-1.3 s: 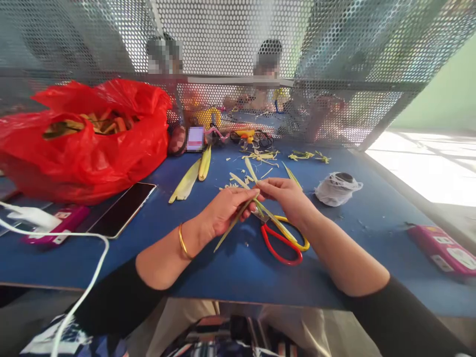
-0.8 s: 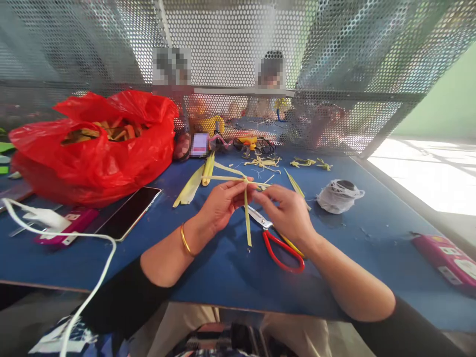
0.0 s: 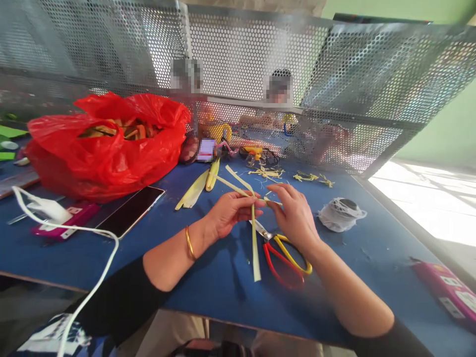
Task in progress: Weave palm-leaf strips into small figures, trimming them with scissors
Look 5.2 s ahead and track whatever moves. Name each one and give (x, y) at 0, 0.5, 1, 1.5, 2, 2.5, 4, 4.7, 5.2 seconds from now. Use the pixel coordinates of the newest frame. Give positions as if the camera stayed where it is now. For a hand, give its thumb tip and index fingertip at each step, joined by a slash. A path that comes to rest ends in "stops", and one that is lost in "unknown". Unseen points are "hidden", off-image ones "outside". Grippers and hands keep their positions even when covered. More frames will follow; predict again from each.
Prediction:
woven palm-leaf strips: (254, 198) (253, 196) (251, 201) (261, 215) (250, 200) (251, 202) (257, 213) (250, 207) (246, 205)
left hand: (258, 199)/(259, 197) (258, 196)/(263, 199) (256, 201)/(256, 198) (268, 217)/(266, 220) (250, 197)/(254, 199) (255, 202)/(256, 204) (264, 212)/(263, 213) (251, 203)/(256, 205) (250, 199)/(256, 201)
right hand: (271, 200)/(264, 195) (270, 204)/(265, 206) (257, 212)/(261, 224) (260, 203)/(266, 213) (263, 199)/(262, 206) (256, 210)/(262, 220) (269, 195)/(276, 209) (252, 220)/(253, 226) (244, 230)/(238, 231)

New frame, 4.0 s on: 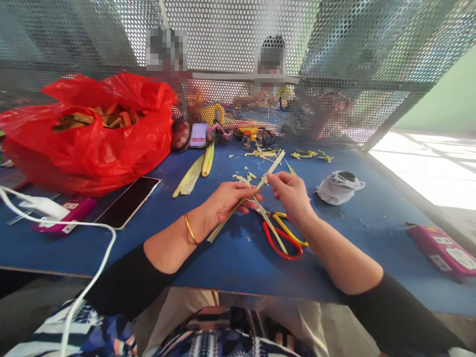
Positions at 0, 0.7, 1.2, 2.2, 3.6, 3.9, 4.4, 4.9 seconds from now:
woven palm-leaf strips: (254, 193) (246, 187) (242, 185) (241, 178) (256, 185) (249, 180) (254, 180) (255, 183)
left hand: (261, 192)/(260, 193) (248, 184)/(253, 185) (246, 180)/(252, 181) (241, 171)/(248, 173) (264, 189)/(262, 186) (255, 182)/(253, 183) (259, 183)/(254, 186) (260, 184)/(256, 188)
right hand: (265, 174)/(272, 187) (249, 199)/(250, 205) (241, 210)/(235, 212) (256, 193)/(248, 190) (259, 179)/(264, 186) (262, 188)/(255, 188) (262, 188)/(267, 201) (267, 192)/(270, 202)

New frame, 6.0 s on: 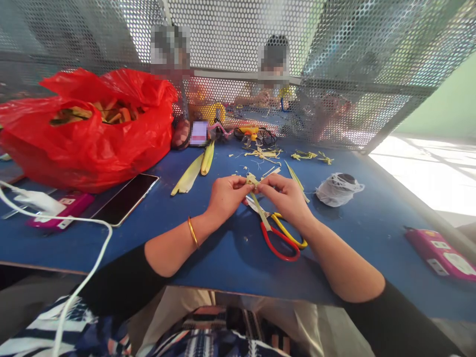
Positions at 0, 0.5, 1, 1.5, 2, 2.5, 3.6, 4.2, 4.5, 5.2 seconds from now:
woven palm-leaf strips: (252, 182) (252, 183) (259, 188) (261, 191) (272, 205) (252, 182) (246, 180) (247, 178) (246, 178) (256, 196)
left hand: (253, 187)/(257, 189) (255, 188)/(256, 190) (258, 192)/(260, 191) (260, 196)/(267, 196) (276, 214)/(276, 220) (264, 187)/(263, 191) (259, 182)/(257, 185) (251, 176)/(253, 177) (252, 179)/(251, 178) (266, 196)/(263, 199)
right hand: (258, 186)/(259, 196) (257, 185)/(258, 189) (259, 188)/(263, 193) (262, 188)/(259, 190) (284, 164)/(286, 171) (271, 173)/(271, 169) (246, 201)/(243, 208) (257, 183)/(258, 180) (254, 190)/(258, 202) (260, 178)/(264, 187)

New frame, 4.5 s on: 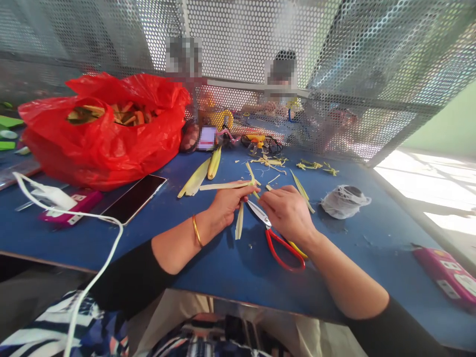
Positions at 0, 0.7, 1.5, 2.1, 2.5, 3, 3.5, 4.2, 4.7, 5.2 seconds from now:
woven palm-leaf strips: (253, 185) (263, 204) (267, 216) (257, 188) (258, 187) (255, 185) (254, 190) (265, 206) (265, 213) (269, 220)
left hand: (259, 186)/(258, 185) (272, 204)/(268, 206) (280, 218)/(272, 227) (265, 190)/(264, 193) (264, 191)/(263, 189) (258, 189)/(257, 184) (257, 190)/(255, 189) (269, 208)/(268, 211) (275, 212)/(272, 220) (281, 226)/(274, 236)
right hand: (260, 197)/(263, 210) (267, 186)/(270, 195) (257, 199)/(263, 204) (279, 182)/(278, 192) (247, 199)/(253, 213) (256, 199)/(262, 214) (258, 193)/(267, 211) (265, 186)/(268, 199) (264, 190)/(268, 200) (260, 195)/(265, 202)

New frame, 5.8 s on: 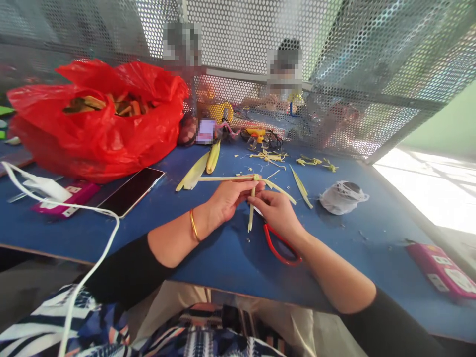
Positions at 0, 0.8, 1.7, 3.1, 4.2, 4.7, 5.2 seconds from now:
woven palm-leaf strips: (256, 179) (264, 186) (271, 172) (263, 206) (248, 188) (254, 186) (253, 185)
left hand: (260, 184)/(260, 180) (266, 187)/(260, 185) (252, 171)/(268, 170) (275, 204)/(270, 207) (252, 180)/(259, 184) (255, 181)/(262, 186) (252, 178)/(260, 181)
right hand: (249, 198)/(254, 210) (276, 173)/(279, 184) (271, 179)/(275, 191) (267, 184)/(264, 193) (241, 212)/(238, 214) (268, 185)/(266, 191) (259, 191)/(264, 196)

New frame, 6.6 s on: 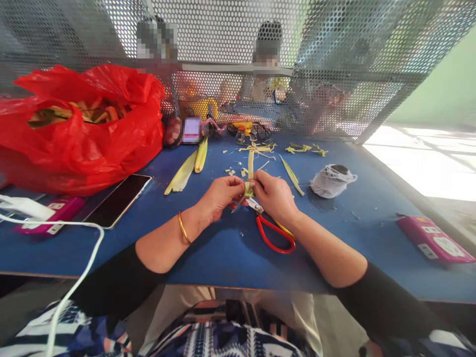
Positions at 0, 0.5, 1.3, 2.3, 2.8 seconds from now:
woven palm-leaf strips: (248, 187) (252, 183) (238, 177) (251, 183) (257, 189)
left hand: (261, 184)/(245, 189) (263, 190)/(252, 185) (247, 179)/(239, 176) (253, 185)/(245, 183) (260, 193)/(253, 187)

